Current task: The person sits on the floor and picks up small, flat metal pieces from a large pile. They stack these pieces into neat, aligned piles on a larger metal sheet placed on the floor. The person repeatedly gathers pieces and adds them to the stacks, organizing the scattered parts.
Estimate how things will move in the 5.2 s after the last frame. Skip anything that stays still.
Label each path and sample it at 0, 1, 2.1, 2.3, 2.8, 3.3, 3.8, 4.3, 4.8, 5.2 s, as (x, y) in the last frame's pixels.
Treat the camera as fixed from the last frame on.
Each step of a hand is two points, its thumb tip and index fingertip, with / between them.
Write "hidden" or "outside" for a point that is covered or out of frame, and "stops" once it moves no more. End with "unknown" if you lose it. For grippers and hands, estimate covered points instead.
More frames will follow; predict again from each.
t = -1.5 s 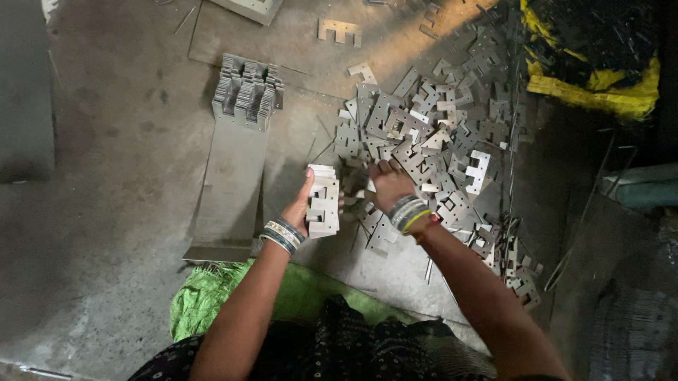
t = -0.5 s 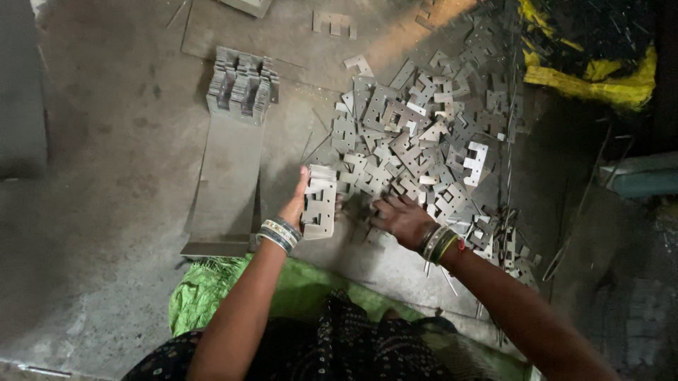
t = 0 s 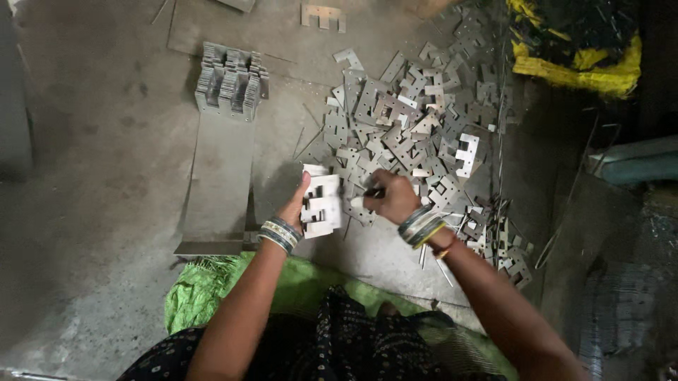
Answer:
thick bundle of E-shaped metal plates: (321, 202) (329, 198) (351, 194) (355, 194) (356, 197) (354, 191) (356, 188) (365, 189) (353, 196) (363, 190)
left hand: (306, 174)/(323, 187) (317, 173)/(337, 180) (354, 184)/(355, 178) (355, 180)/(365, 179) (359, 181)/(368, 183) (347, 166)/(365, 176) (347, 166)/(366, 180) (358, 171)/(368, 177) (351, 183)/(360, 186) (357, 172)/(376, 178)
right hand: (362, 208)/(369, 187) (409, 165)/(409, 154) (417, 179)/(424, 162) (425, 175)/(433, 163) (432, 154)/(442, 145) (426, 163)/(413, 155) (462, 157)/(467, 164) (451, 163)/(454, 146) (462, 138)/(457, 130) (456, 163)/(452, 161)

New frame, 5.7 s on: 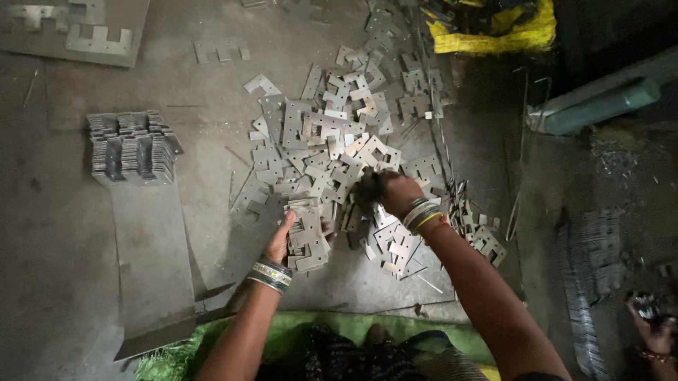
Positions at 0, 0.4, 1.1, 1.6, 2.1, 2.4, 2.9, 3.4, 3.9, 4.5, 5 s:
thick bundle of E-shaped metal plates: (306, 233) (313, 232) (309, 239) (307, 237) (310, 236) (305, 239) (309, 238) (307, 240) (247, 248) (152, 245) (142, 250)
left hand: (294, 213)/(320, 215) (301, 215)/(313, 215) (286, 210)/(324, 220) (300, 220)/(316, 220) (299, 217)/(316, 221) (290, 218)/(314, 220) (283, 220)/(302, 218) (289, 223)/(305, 220) (248, 231)/(258, 222) (160, 251)/(154, 210) (141, 248)/(150, 233)
right hand: (386, 192)/(386, 183) (380, 201)/(373, 183) (387, 194)/(387, 189) (372, 213)/(383, 199) (366, 217)/(366, 213) (357, 227)/(366, 202) (372, 231)/(375, 220) (395, 240)/(406, 227) (276, 261)/(250, 243) (181, 248)/(189, 191) (173, 246)/(165, 215)

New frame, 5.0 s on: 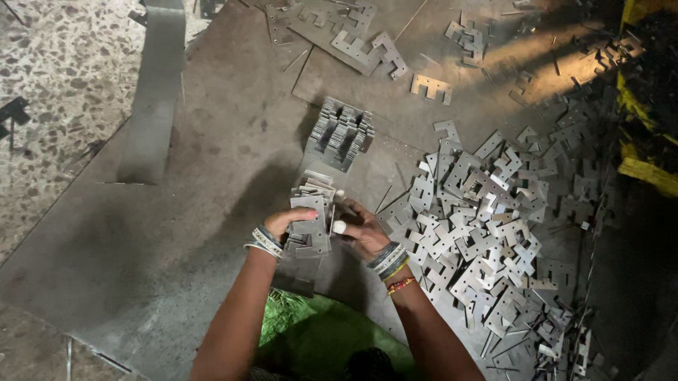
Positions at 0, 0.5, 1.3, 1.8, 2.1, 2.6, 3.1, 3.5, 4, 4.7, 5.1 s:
thick bundle of E-shaped metal plates: (312, 215) (330, 190) (333, 162) (335, 152) (335, 151) (334, 150) (333, 150) (331, 156) stops
left hand: (312, 213)/(319, 205) (329, 203)/(340, 173) (318, 185)/(292, 119) (330, 170)/(304, 111) (329, 169)/(303, 113) (311, 84)/(317, 84) (316, 91)/(316, 82) (318, 97)/(313, 78) (312, 87)/(312, 76) (323, 95)/(321, 83) (324, 101)/(320, 89)
right hand: (340, 225)/(340, 198) (360, 210)/(362, 204) (332, 184)/(383, 150) (335, 170)/(368, 137) (335, 171)/(362, 134) (355, 124)/(388, 107) (343, 125)/(382, 104) (338, 125)/(378, 106) (348, 116)/(378, 102) (337, 134)/(365, 107) (337, 136)/(366, 105)

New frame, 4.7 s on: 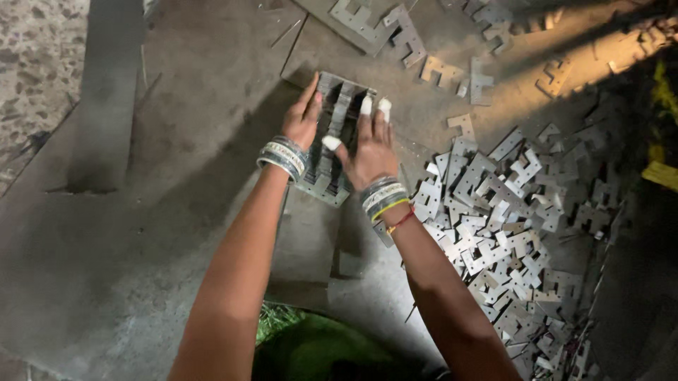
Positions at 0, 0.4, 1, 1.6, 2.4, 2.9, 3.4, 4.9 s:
thick bundle of E-shaped metal plates: (326, 171) (329, 173) (328, 167) (322, 163) (322, 151) hidden hidden hidden
row of stacked E-shaped metal plates: (336, 135) (337, 137) (335, 134) (329, 134) (326, 122) (381, 177) stops
long gray metal sheet: (303, 252) (303, 252) (303, 252) (303, 252) (303, 252) (305, 248) (286, 260) (372, 289)
left hand: (318, 96)/(315, 77) (319, 102)/(315, 85) (323, 191)/(278, 117) (320, 193)/(272, 130) (322, 217)/(311, 170) (268, 305)/(305, 291) (329, 323)/(346, 303) (510, 345)/(500, 321)
right hand: (335, 145)/(370, 112) (334, 147)/(371, 109) (395, 95)/(397, 80) (349, 202)/(367, 174) (344, 182)/(371, 140) (507, 348)/(506, 313) outside (571, 365)/(581, 353)

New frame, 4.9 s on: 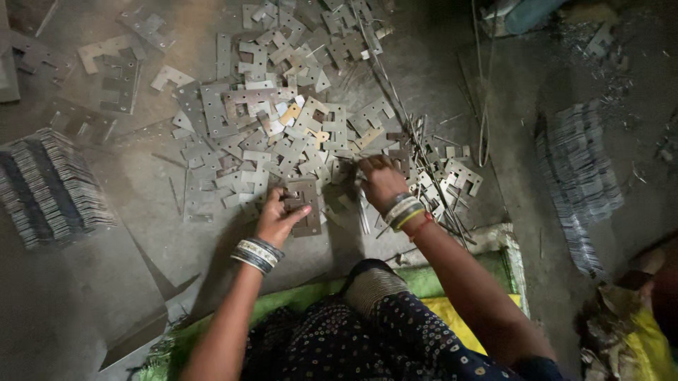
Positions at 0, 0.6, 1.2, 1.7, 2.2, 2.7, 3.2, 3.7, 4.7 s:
thin bundle of E-shaped metal plates: (303, 205) (299, 216) (287, 222) (255, 246) (224, 246) (202, 251) (219, 245) (249, 252) (269, 245)
left hand: (308, 209)/(296, 196) (281, 213)/(278, 189) (265, 216)/(273, 202) (246, 229)/(248, 209) (220, 230)/(228, 218) (193, 236)/(185, 218) (214, 232)/(207, 216) (245, 240)/(240, 221) (256, 223)/(270, 218)
right hand: (363, 180)/(363, 165) (340, 201)/(327, 190) (338, 207)/(334, 193) (346, 199)/(349, 187) (324, 275)/(312, 268) (301, 270)/(290, 259) (374, 243)/(368, 230) (318, 181)/(327, 157) (301, 177)/(291, 166)

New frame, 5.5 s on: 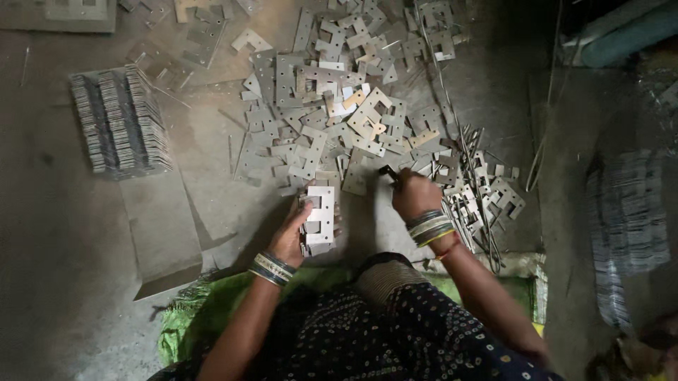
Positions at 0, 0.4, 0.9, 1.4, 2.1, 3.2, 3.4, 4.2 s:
thin bundle of E-shaped metal plates: (319, 218) (314, 218) (302, 224) (305, 226) (322, 216) (312, 215) (318, 213) (327, 207)
left hand: (309, 206)/(317, 184) (285, 195)/(318, 195) (279, 197)/(306, 195) (279, 199)/(306, 199) (305, 194)/(316, 179) (292, 186)/(317, 179) (303, 187)/(323, 184) (316, 184)/(333, 189)
right hand: (388, 185)/(397, 185) (371, 180)/(352, 164) (366, 173)/(348, 170) (380, 186)/(391, 171) (358, 186)/(371, 169) (404, 135)/(413, 127) (406, 131)/(414, 126) (392, 188)/(394, 175)

